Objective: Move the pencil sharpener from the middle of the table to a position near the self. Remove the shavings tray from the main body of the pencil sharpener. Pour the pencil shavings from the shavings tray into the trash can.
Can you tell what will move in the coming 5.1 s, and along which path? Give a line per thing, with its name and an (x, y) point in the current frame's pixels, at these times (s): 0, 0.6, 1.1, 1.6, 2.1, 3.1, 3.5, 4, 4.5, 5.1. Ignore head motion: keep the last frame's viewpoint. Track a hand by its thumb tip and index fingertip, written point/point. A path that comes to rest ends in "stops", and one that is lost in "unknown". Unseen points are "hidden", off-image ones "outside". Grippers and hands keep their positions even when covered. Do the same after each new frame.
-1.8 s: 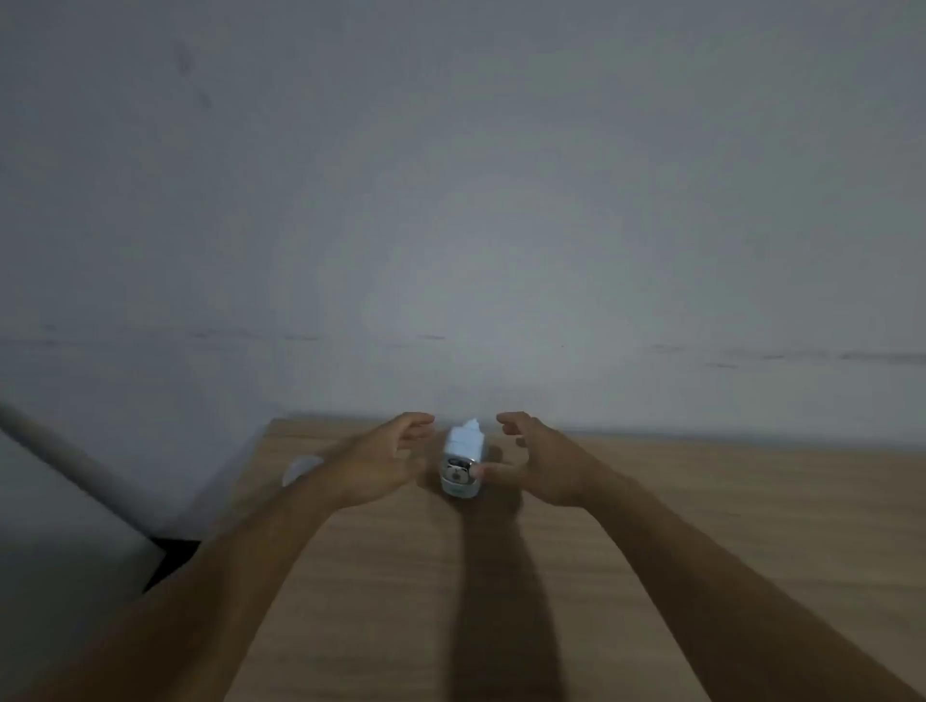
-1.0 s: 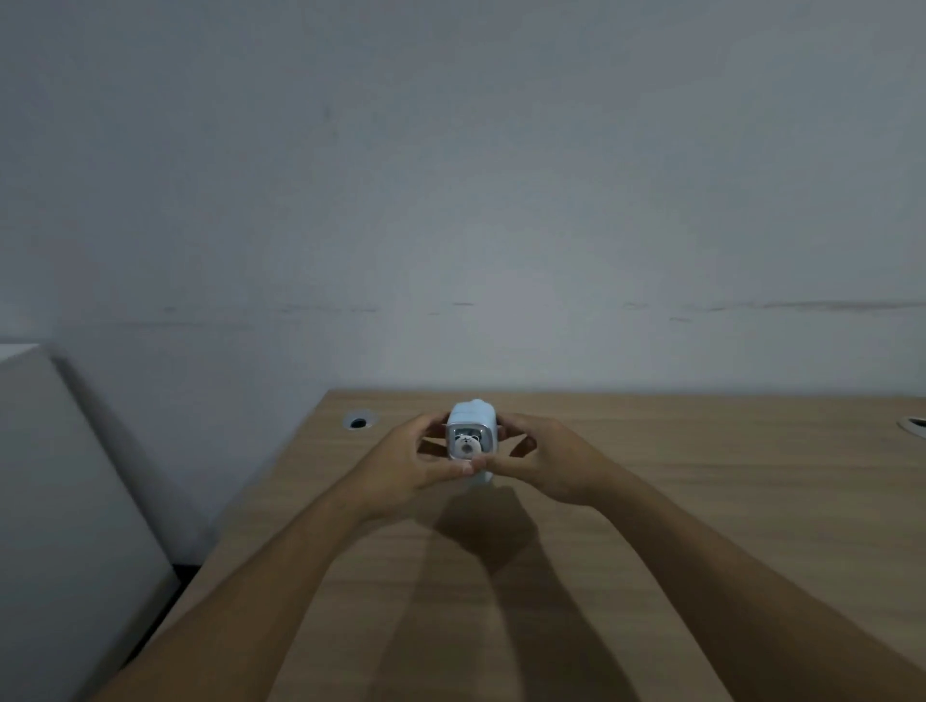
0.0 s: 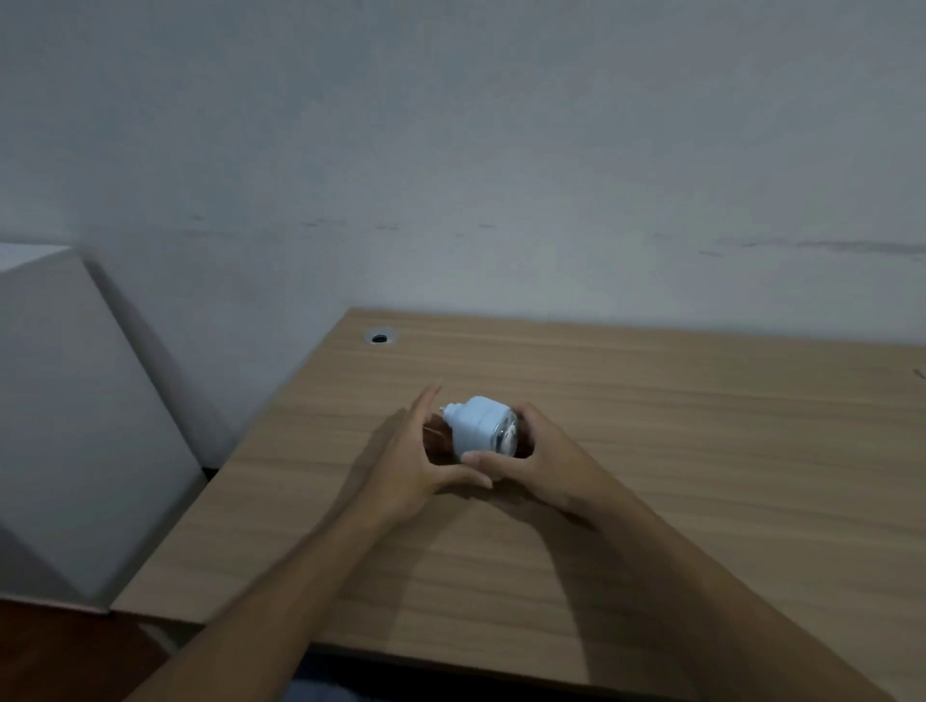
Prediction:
light blue pencil sharpener: (482, 430) (484, 418) (486, 410) (503, 417) (505, 413) (512, 404) stops
translucent blue shavings tray: hidden hidden hidden (448, 436) (420, 446) (349, 542) (171, 590) outside outside outside
left hand: (487, 485)/(443, 385) (457, 452)/(438, 417) (457, 438)/(443, 400) (432, 448)/(443, 413) (402, 461)/(403, 419) (325, 551)/(331, 498) (132, 638)/(146, 557) outside outside outside
right hand: (470, 458)/(488, 415) (480, 438)/(483, 395) (483, 429)/(482, 387) (499, 437)/(496, 396) (495, 447)/(505, 398) (332, 586)/(364, 514) (166, 637)/(203, 553) outside outside outside

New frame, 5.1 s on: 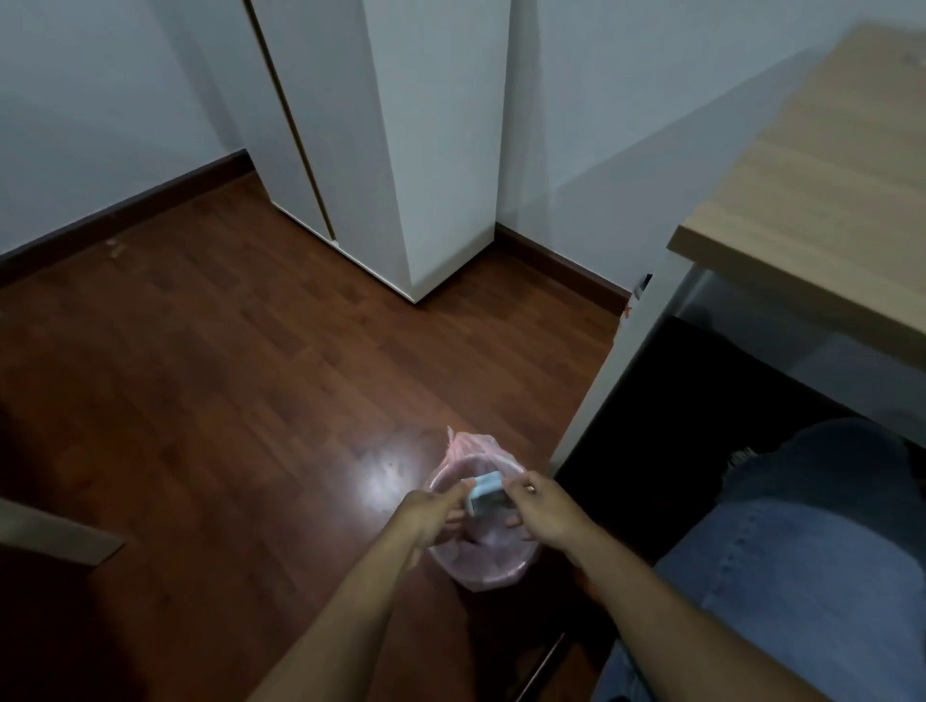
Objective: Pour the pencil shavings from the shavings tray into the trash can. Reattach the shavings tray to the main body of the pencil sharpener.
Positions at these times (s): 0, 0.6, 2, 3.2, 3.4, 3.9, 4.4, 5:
translucent blue shavings tray: (486, 492) (488, 502) (650, 145) outside outside outside outside hidden
left hand: (476, 482)/(473, 511) (477, 477)/(477, 521) (619, 192)/(619, 103) outside outside outside outside outside
right hand: (505, 479)/(501, 488) (521, 500)/(504, 503) (691, 172)/(705, 92) outside outside outside outside outside

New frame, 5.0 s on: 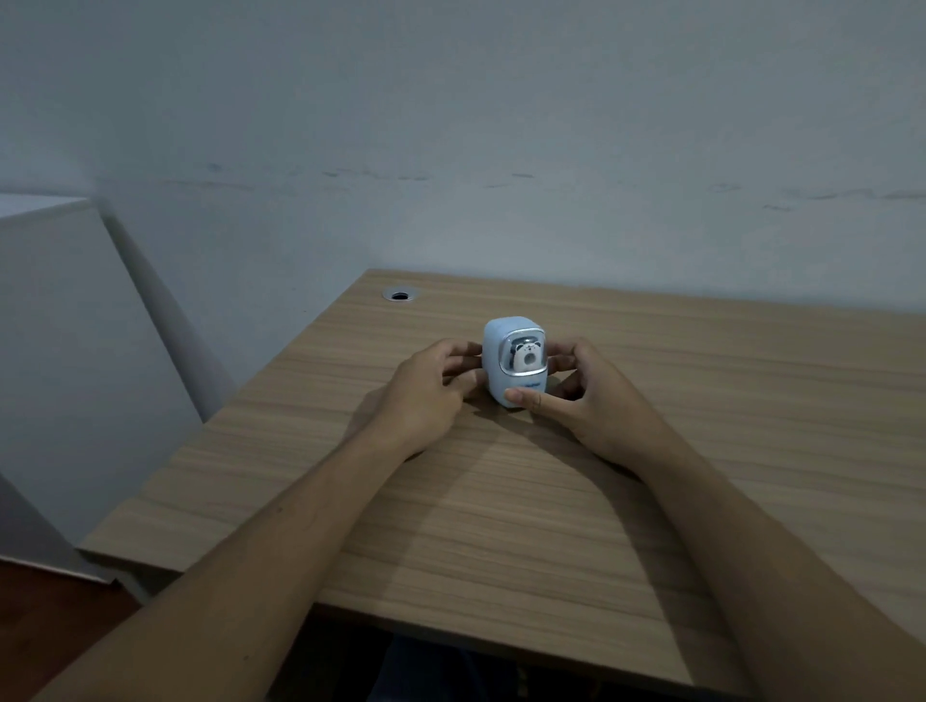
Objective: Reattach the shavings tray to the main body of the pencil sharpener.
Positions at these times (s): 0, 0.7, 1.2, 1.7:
light blue pencil sharpener: (515, 360) (529, 321) (542, 269) (542, 269)
left hand: (475, 378)/(477, 356) (485, 337)/(494, 318) (517, 277)/(529, 263) (527, 274)/(538, 270)
right hand: (509, 397)/(533, 349) (520, 350)/(542, 323) (532, 288)/(553, 268) (533, 286)/(549, 270)

